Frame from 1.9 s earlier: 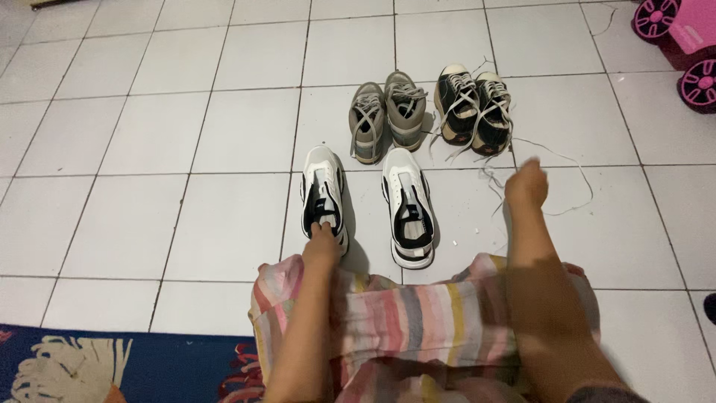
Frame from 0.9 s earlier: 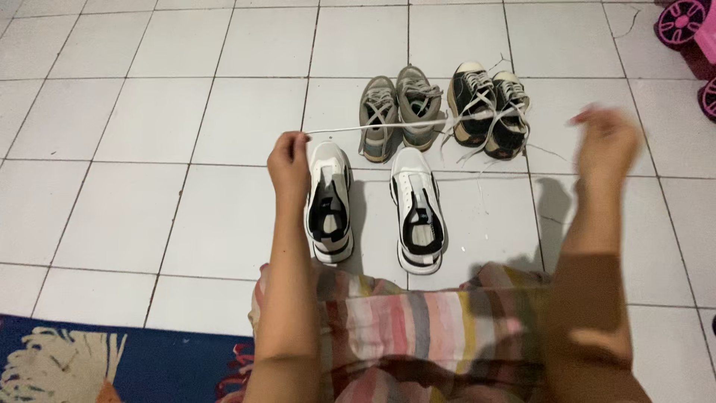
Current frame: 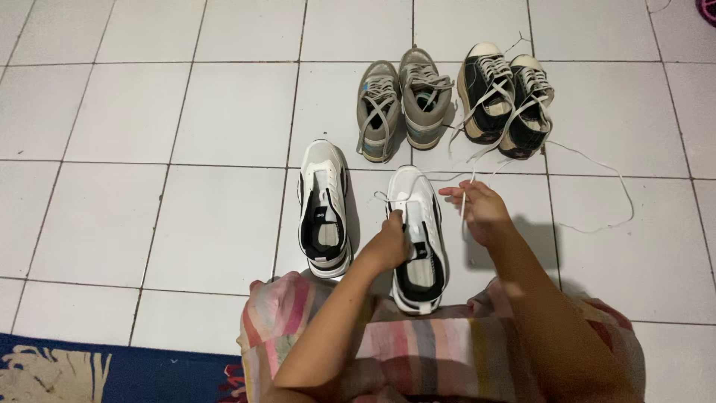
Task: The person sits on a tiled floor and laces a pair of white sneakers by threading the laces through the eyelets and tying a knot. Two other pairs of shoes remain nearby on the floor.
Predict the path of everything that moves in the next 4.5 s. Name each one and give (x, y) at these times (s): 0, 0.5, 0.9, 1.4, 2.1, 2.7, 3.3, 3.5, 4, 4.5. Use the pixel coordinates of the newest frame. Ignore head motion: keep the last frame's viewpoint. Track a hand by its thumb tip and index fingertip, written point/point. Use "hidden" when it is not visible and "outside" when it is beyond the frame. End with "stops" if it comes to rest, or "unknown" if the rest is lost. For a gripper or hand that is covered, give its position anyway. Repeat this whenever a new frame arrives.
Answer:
white shoelace: (459, 181) (473, 163) (465, 150) (461, 160) (447, 156) (454, 158) (455, 163) (456, 166) (456, 167) (419, 163)
left hand: (409, 243)/(397, 214) (422, 191)/(428, 199) (428, 186)/(425, 187) (420, 215)/(420, 212) (423, 214)/(423, 209) (422, 214)/(419, 212) (428, 218)/(425, 212) (427, 210)/(425, 210) (428, 205)/(423, 209) (390, 196)/(387, 192)
right hand: (468, 183)/(461, 185) (467, 162)/(458, 165) (436, 182)/(430, 180) (440, 202)/(443, 199) (432, 200)/(436, 198) (429, 200)/(437, 199) (429, 212)/(434, 205) (433, 210)/(434, 207) (434, 209)/(431, 208) (430, 210)/(444, 187)

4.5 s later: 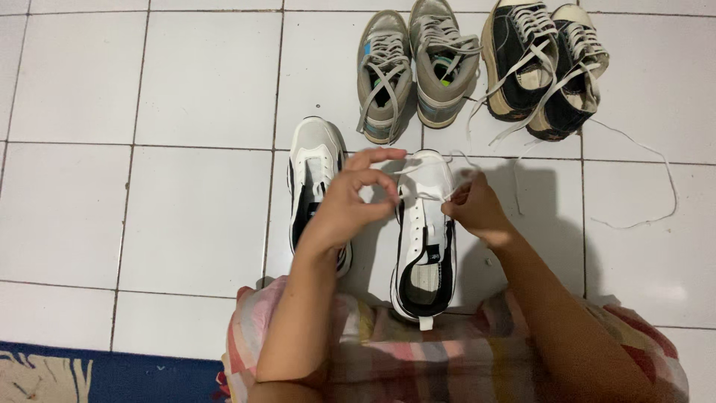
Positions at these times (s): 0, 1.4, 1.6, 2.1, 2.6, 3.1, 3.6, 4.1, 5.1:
white shoelace: (434, 168) (425, 185) (435, 173) (402, 168) (400, 168) (427, 164) (411, 168) (423, 161) (441, 185)
left hand: (395, 208)/(392, 203) (423, 167)/(432, 164) (434, 192)/(436, 184) (409, 193)/(398, 198) (411, 194)/(398, 199) (416, 188)/(419, 180) (416, 188)/(416, 184) (422, 202)/(412, 196) (434, 199)/(431, 175)
right hand: (442, 206)/(460, 176) (422, 203)/(427, 211) (432, 191)/(440, 194) (426, 209)/(426, 206) (426, 208)/(422, 201) (429, 208)/(426, 194) (425, 209)/(426, 198) (427, 210)/(427, 198) (453, 181)/(454, 179)

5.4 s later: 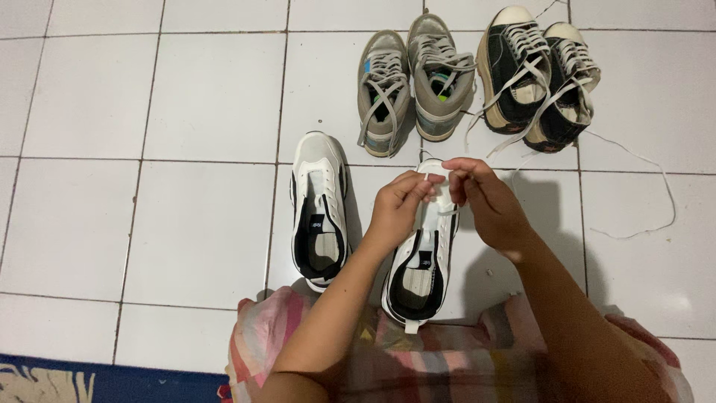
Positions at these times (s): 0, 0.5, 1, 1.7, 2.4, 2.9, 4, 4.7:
white shoelace: (437, 196) (442, 186) (442, 191) (447, 191) (503, 195) (517, 194) (458, 200) (427, 164)
left hand: (429, 186)/(441, 181) (437, 188)/(439, 181) (437, 189)/(440, 183) (448, 227)/(420, 180) (438, 225)/(411, 191) (433, 217)/(421, 181) (435, 194)/(445, 180) (393, 159)/(399, 147)
right hand: (464, 177)/(443, 165) (448, 190)/(444, 190) (446, 194)/(442, 188) (470, 171)/(468, 176) (609, 154)/(592, 165) (623, 156)/(614, 173) (430, 218)/(431, 192) (494, 178)/(487, 171)

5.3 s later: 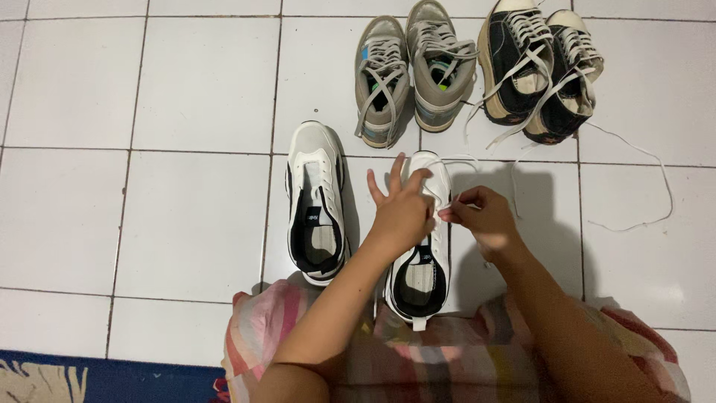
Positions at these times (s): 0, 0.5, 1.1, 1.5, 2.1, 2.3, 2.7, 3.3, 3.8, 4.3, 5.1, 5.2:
white shoelace: (444, 179) (445, 180) (445, 185) (449, 180) (445, 198) (421, 194) (400, 226) (437, 207) (436, 213) (433, 206) (411, 191) (406, 188)
left hand: (428, 224)/(426, 223) (431, 220)/(433, 213) (435, 219)/(434, 214) (434, 221)/(437, 216) (428, 217)/(427, 214) (398, 187)/(401, 184) (369, 239)/(371, 241) (429, 209)/(426, 210) (427, 216)/(425, 223) (430, 207)/(428, 213) (384, 171)/(372, 171) (374, 170)/(361, 168)
right hand: (455, 201)/(456, 202) (453, 201)/(455, 202) (446, 206)/(450, 207) (440, 208)/(446, 212) (434, 221)/(441, 204) (438, 226)/(441, 206) (437, 222)/(442, 205) (438, 225)/(445, 209) (436, 227)/(442, 213) (439, 230)/(443, 214) (439, 226)/(440, 211) (439, 227)/(435, 210)

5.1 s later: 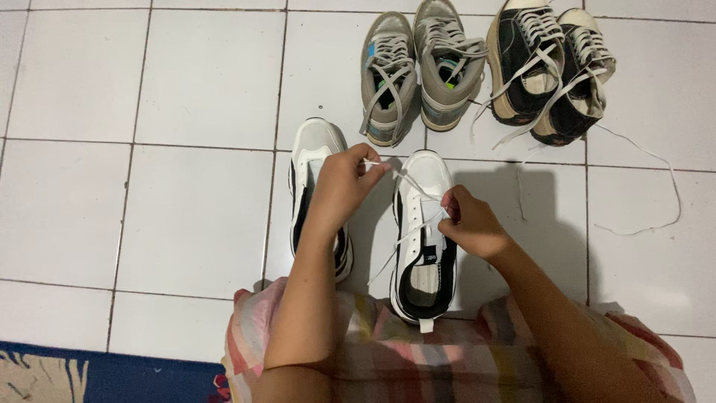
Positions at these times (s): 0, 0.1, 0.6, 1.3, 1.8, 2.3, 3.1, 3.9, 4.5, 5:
white sneaker with black trim: (425, 238) (425, 239) (422, 237) (419, 238) (443, 226) stops
white shoelace: (416, 188) (411, 185) (406, 181) (412, 200) (431, 176) (451, 173) (420, 180) (421, 183) (419, 183) (458, 183)
left hand: (389, 168)/(377, 167) (379, 166)/(366, 164) (373, 155)/(366, 156) (413, 179)/(408, 175) (410, 175)/(410, 172) (416, 189)/(417, 183) (427, 189)/(423, 187) (428, 190)/(423, 188) (431, 190)/(427, 191) (431, 200)/(422, 185)
right hand: (443, 225)/(445, 209) (444, 226)/(440, 208) (425, 224)/(421, 218) (433, 227)/(432, 187) (454, 180)/(453, 177) (499, 151)/(498, 149) (443, 206)/(440, 200) (436, 209)/(434, 199) (432, 203)/(433, 199) (542, 155)/(540, 162)

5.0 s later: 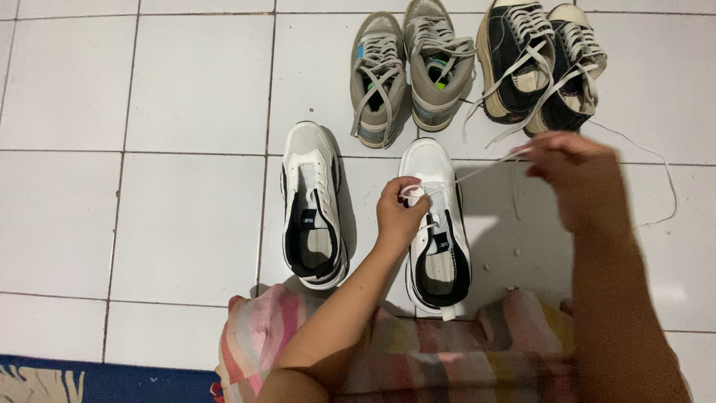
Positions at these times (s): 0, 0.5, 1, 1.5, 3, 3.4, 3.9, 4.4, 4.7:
white shoelace: (453, 182) (483, 179) (458, 179) (453, 188) (460, 194) (426, 190) (424, 219) (423, 226) (427, 220)
left hand: (427, 199)/(418, 184) (451, 199)/(459, 176) (445, 189)/(456, 171) (443, 187)/(450, 170) (446, 212)/(447, 209) (384, 174)/(385, 176) (431, 187)/(429, 186) (435, 209)/(434, 216) (439, 206)/(436, 210)
right hand: (535, 152)/(533, 160) (575, 165)/(575, 169) (472, 196)/(467, 155) (474, 193)/(471, 192) (452, 213)/(454, 187) (455, 214)/(453, 194) (454, 225)/(454, 192) stops

